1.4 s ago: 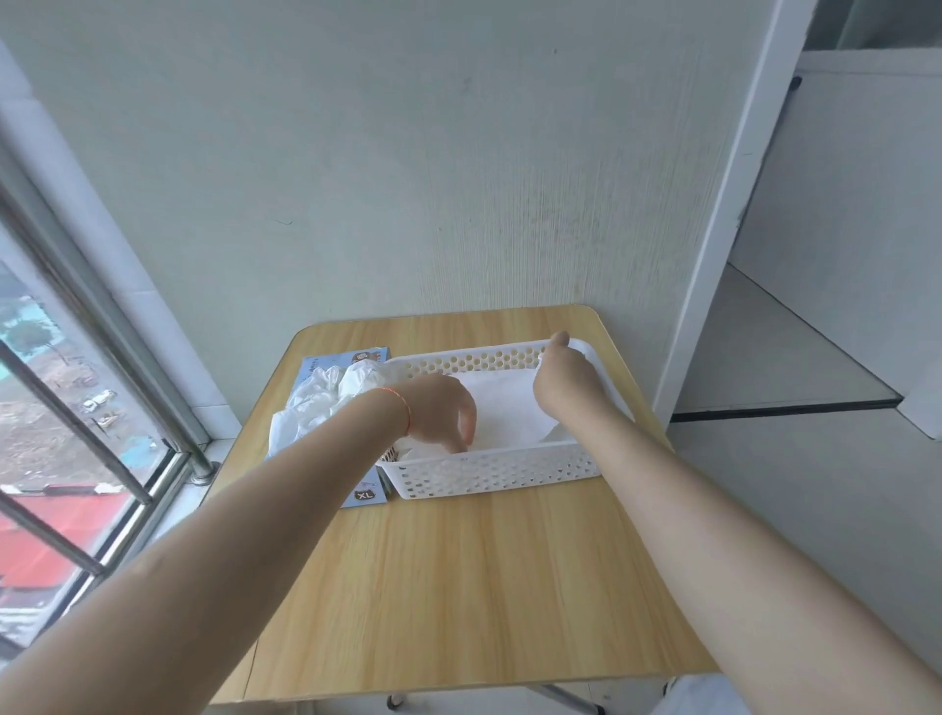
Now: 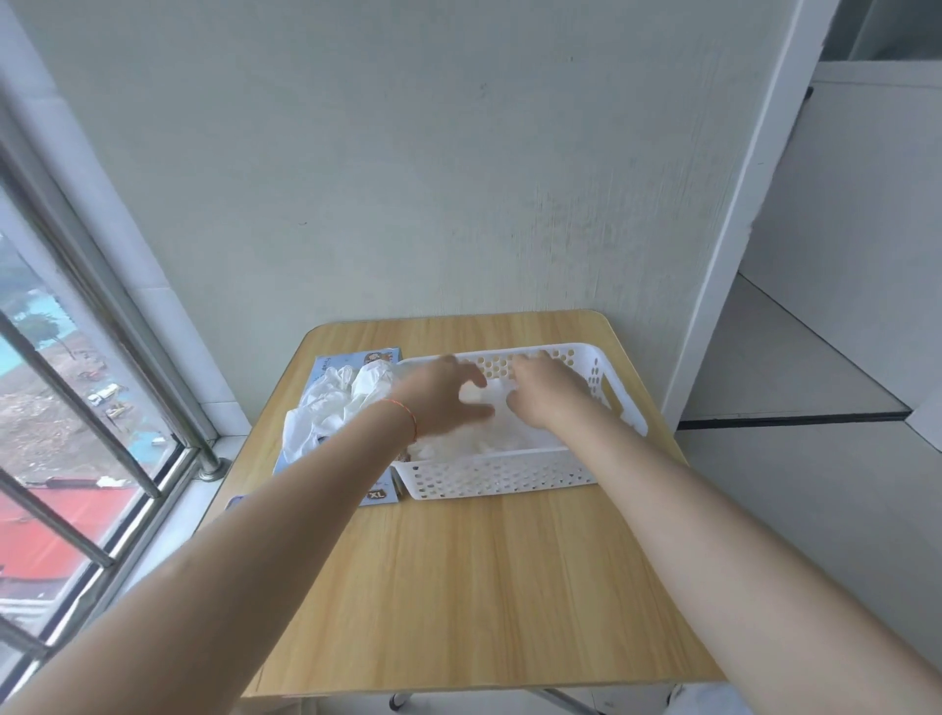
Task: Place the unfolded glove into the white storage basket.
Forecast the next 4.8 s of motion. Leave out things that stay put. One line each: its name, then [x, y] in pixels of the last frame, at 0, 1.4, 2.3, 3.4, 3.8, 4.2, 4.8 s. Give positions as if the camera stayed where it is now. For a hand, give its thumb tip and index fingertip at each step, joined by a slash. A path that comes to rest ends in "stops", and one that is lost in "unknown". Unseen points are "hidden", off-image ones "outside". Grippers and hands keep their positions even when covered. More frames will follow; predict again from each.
white disposable glove: [371, 383] [353, 348] [369, 379] [404, 372] [409, 425] [390, 411] [396, 404]
left hand: [488, 405]/[483, 382] [317, 339]/[321, 347] [348, 356]/[356, 355] [375, 364]/[376, 362] [357, 383]/[377, 375] [363, 426]/[376, 431] [370, 368]/[363, 379]
right hand: [522, 388]/[517, 379] [406, 297]/[401, 319] [375, 330]/[372, 334] [435, 267]/[448, 271] [367, 327]/[379, 327] [395, 313]/[401, 316] [473, 370]/[444, 374]

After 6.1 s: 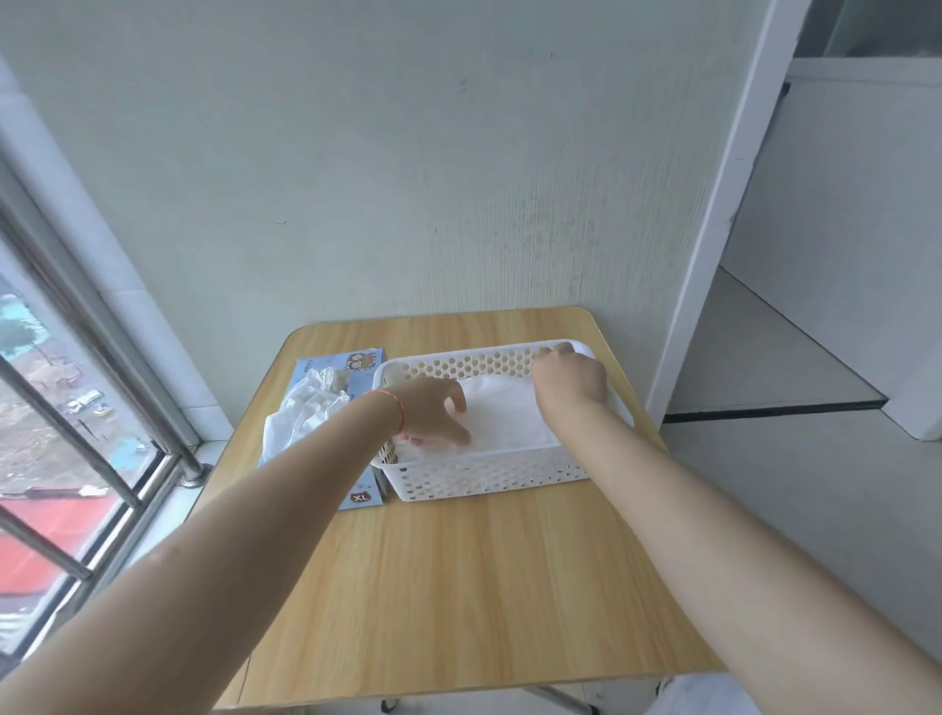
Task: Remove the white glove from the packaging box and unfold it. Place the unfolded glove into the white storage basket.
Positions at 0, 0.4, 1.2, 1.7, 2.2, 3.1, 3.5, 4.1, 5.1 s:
white disposable glove: [500, 413] [363, 456] [363, 456] [363, 456] [363, 456] [363, 456] [363, 456] [363, 456] hidden
white disposable glove: [305, 408] [305, 408] [296, 417] [297, 386] [330, 381] [289, 430] [302, 422] [269, 409] [488, 417]
left hand: [466, 432]/[461, 410] [335, 381]/[340, 377] [276, 408]/[270, 414] [273, 316]/[290, 320] [304, 348]/[323, 348] [309, 354]/[292, 364] [314, 403]/[319, 386] [262, 379]/[286, 388] [454, 383]/[451, 363]
right hand: [567, 391]/[555, 363] [404, 366]/[400, 374] [349, 392]/[346, 396] [306, 342]/[321, 354] [358, 298]/[348, 307] [328, 354]/[338, 373] [342, 324]/[342, 330] [367, 338]/[354, 333] [566, 383]/[567, 339]

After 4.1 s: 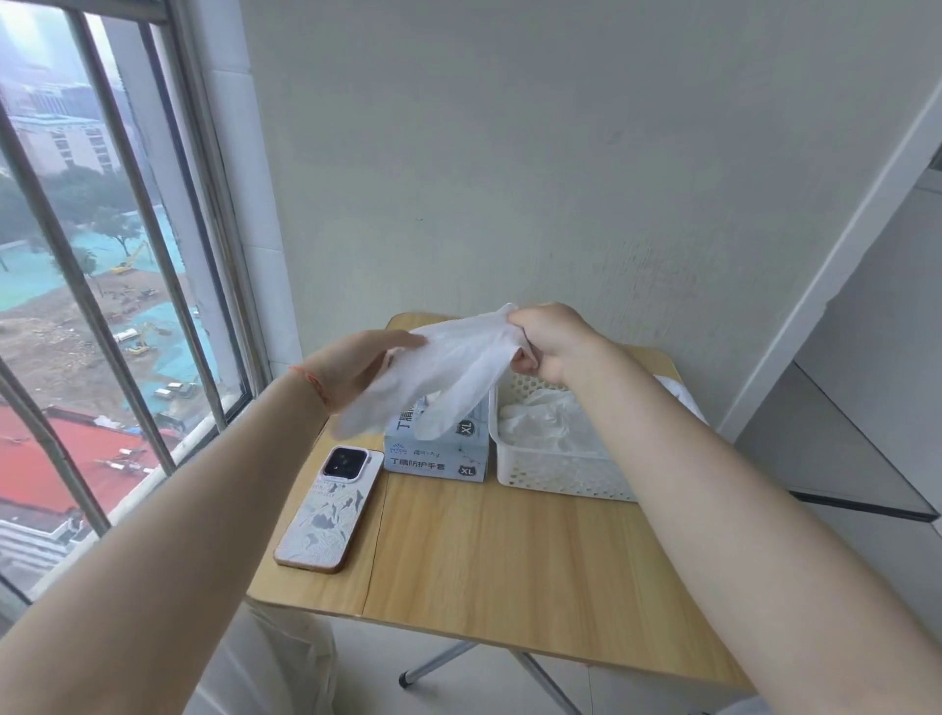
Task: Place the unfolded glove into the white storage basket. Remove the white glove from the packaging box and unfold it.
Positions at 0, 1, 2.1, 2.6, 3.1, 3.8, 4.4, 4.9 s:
white disposable glove: [439, 373] [587, 428] [606, 425] stops
white disposable glove: hidden [444, 374] [444, 374] [439, 385] [442, 380] [455, 367] [480, 357] [477, 364]
left hand: [430, 348]/[437, 360] [561, 392]/[558, 374] [452, 404]/[430, 361] [451, 440]/[425, 358] [452, 440]/[415, 370] [441, 343]/[433, 350] [475, 387]/[474, 335] [459, 380]/[463, 335]
right hand: [515, 334]/[515, 327] [661, 415]/[665, 376] [463, 355]/[485, 361] [460, 358]/[458, 358] [468, 339]/[460, 343] [476, 334]/[483, 335] [499, 330]/[518, 344] [494, 328]/[510, 335]

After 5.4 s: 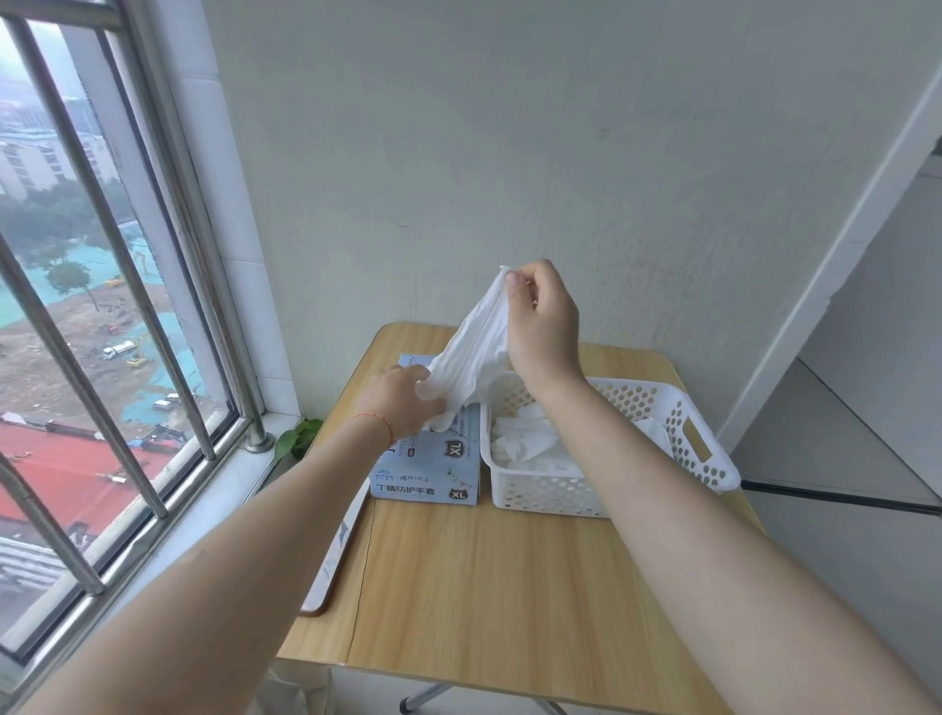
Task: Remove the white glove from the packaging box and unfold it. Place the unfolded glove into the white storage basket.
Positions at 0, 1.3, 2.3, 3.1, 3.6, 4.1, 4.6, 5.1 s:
white disposable glove: [471, 351] [492, 405] [627, 436] [654, 448] [547, 451] stops
white disposable glove: hidden hidden [450, 380] [450, 380] [453, 384] [439, 355] [458, 365] [450, 432]
left hand: [442, 399]/[426, 389] [439, 393]/[432, 405] [578, 406]/[564, 397] [585, 445]/[570, 408] [443, 414]/[441, 399] [403, 346]/[405, 359] [443, 339]/[443, 335] [470, 383]/[496, 343]
right hand: [515, 277]/[514, 296] [526, 311]/[543, 318] [666, 407]/[663, 403] [663, 422]/[648, 392] [478, 364]/[481, 366] [471, 311]/[468, 309] [491, 311]/[488, 286] [471, 341]/[447, 356]

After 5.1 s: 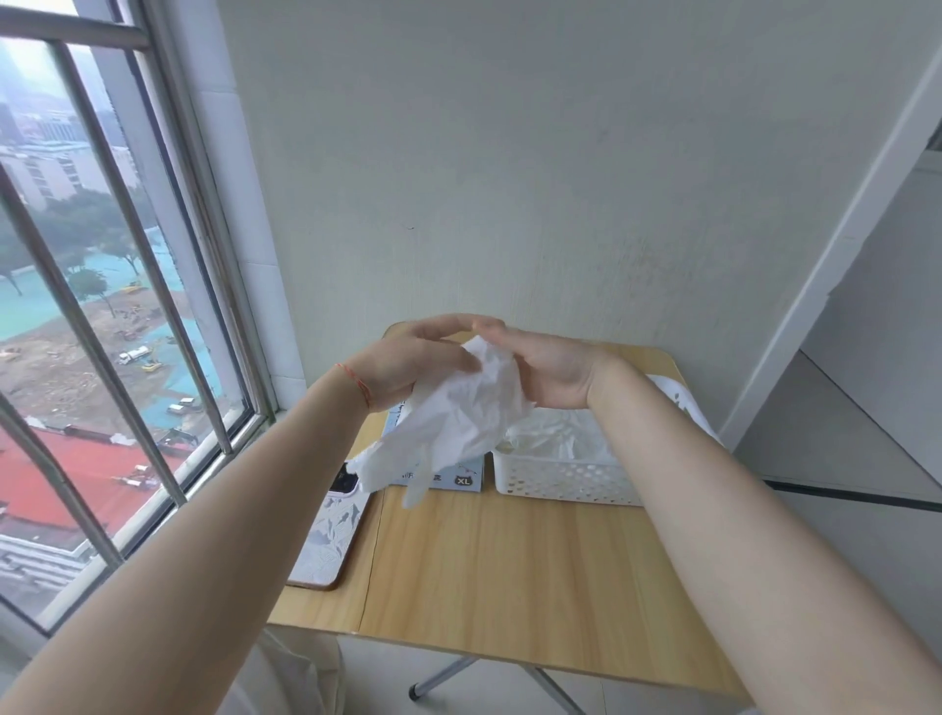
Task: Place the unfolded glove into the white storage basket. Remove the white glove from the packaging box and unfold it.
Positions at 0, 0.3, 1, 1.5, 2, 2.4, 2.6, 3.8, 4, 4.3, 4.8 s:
white disposable glove: [453, 416] [460, 425] [469, 408] [502, 408] [597, 427] [610, 431] [597, 427] stops
white disposable glove: hidden hidden hidden hidden [456, 378] [456, 378] [456, 378] [434, 396] [435, 395] [440, 377] [454, 369]
left hand: [472, 371]/[497, 335] [461, 396]/[459, 381] [452, 403]/[444, 408] [486, 363]/[485, 373] [566, 384]/[560, 368] [576, 461]/[570, 410] [563, 419]/[557, 393] [397, 393]/[410, 404] [400, 377]/[402, 380] [409, 348]/[421, 330] [459, 314]/[444, 326]
right hand: [473, 333]/[451, 348] [483, 380]/[489, 384] [493, 319]/[497, 335] [584, 358]/[591, 375] [677, 408]/[667, 381] [672, 419]/[656, 387] [655, 411]/[642, 380] [457, 394]/[462, 371] [464, 385]/[464, 362] [440, 335]/[439, 306] [459, 319]/[452, 337]

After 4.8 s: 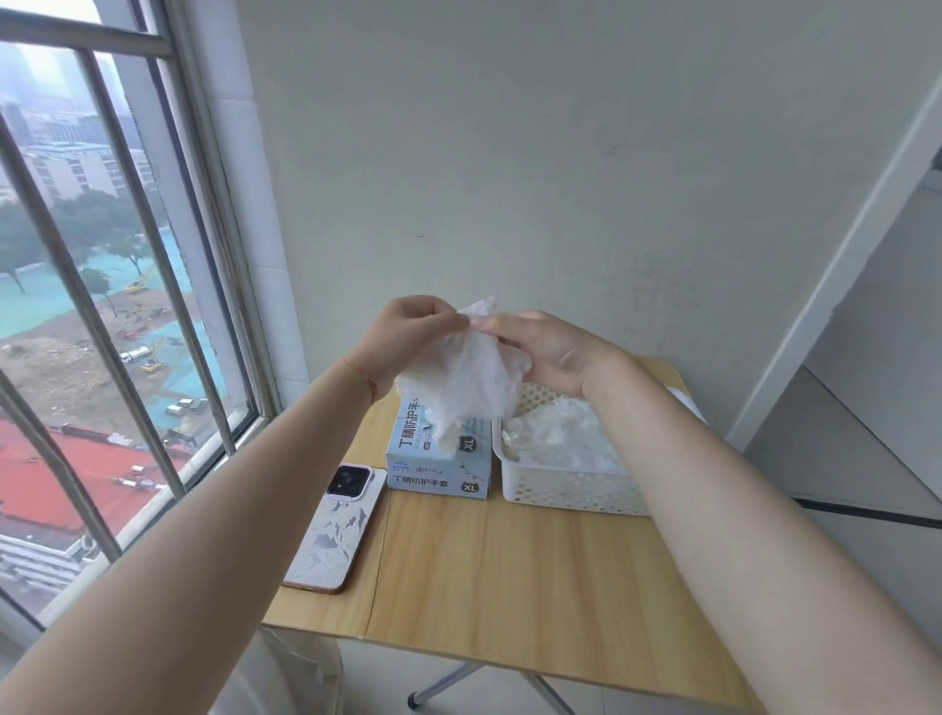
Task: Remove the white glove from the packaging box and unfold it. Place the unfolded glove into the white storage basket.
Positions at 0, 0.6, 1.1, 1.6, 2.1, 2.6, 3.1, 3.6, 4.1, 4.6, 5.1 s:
white disposable glove: [464, 376] [466, 403] [527, 415] [578, 439] [599, 441] [614, 438] stops
white disposable glove: hidden hidden hidden [465, 399] [465, 399] [465, 399] [435, 406] [442, 388] [449, 380] [452, 379] [444, 372]
left hand: [471, 322]/[456, 333] [442, 391]/[442, 395] [525, 386]/[516, 392] [576, 392]/[583, 377] [600, 452]/[576, 419] [460, 400]/[452, 382] [462, 443]/[426, 379] [461, 444]/[425, 381] [441, 390]/[427, 362] [449, 347]/[447, 352] [436, 346]/[434, 354]
right hand: [471, 327]/[463, 344] [499, 329]/[504, 338] [598, 381]/[613, 399] [666, 406]/[662, 397] [676, 428]/[667, 400] [527, 377]/[518, 381] [450, 391]/[447, 396] [479, 335]/[473, 347] [487, 343]/[479, 347] [464, 374]/[464, 363] [459, 371]/[461, 370]

